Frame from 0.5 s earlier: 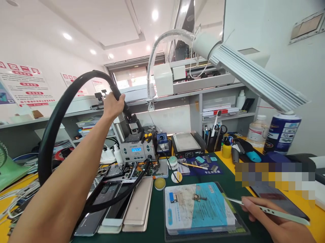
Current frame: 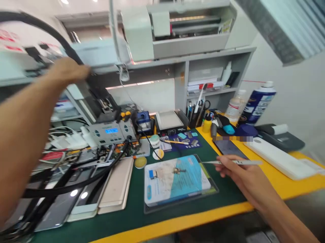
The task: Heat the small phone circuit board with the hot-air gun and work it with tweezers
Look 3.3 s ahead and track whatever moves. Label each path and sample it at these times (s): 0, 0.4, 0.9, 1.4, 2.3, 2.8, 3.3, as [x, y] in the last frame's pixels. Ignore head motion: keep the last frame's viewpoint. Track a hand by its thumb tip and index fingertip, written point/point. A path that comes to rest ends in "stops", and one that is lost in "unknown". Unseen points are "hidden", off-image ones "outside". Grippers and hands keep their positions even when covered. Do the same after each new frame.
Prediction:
metal tweezers: [232, 163] [213, 153] [198, 154] [197, 154] [200, 156] stops
small blue and silver connector piece: [153, 174] [153, 174] [154, 173] [159, 175] hidden hidden [162, 174]
right hand: [220, 160]/[218, 163] [201, 162]/[199, 159] [190, 163]/[187, 163] [188, 163]/[186, 162] [191, 168]/[187, 164] stops

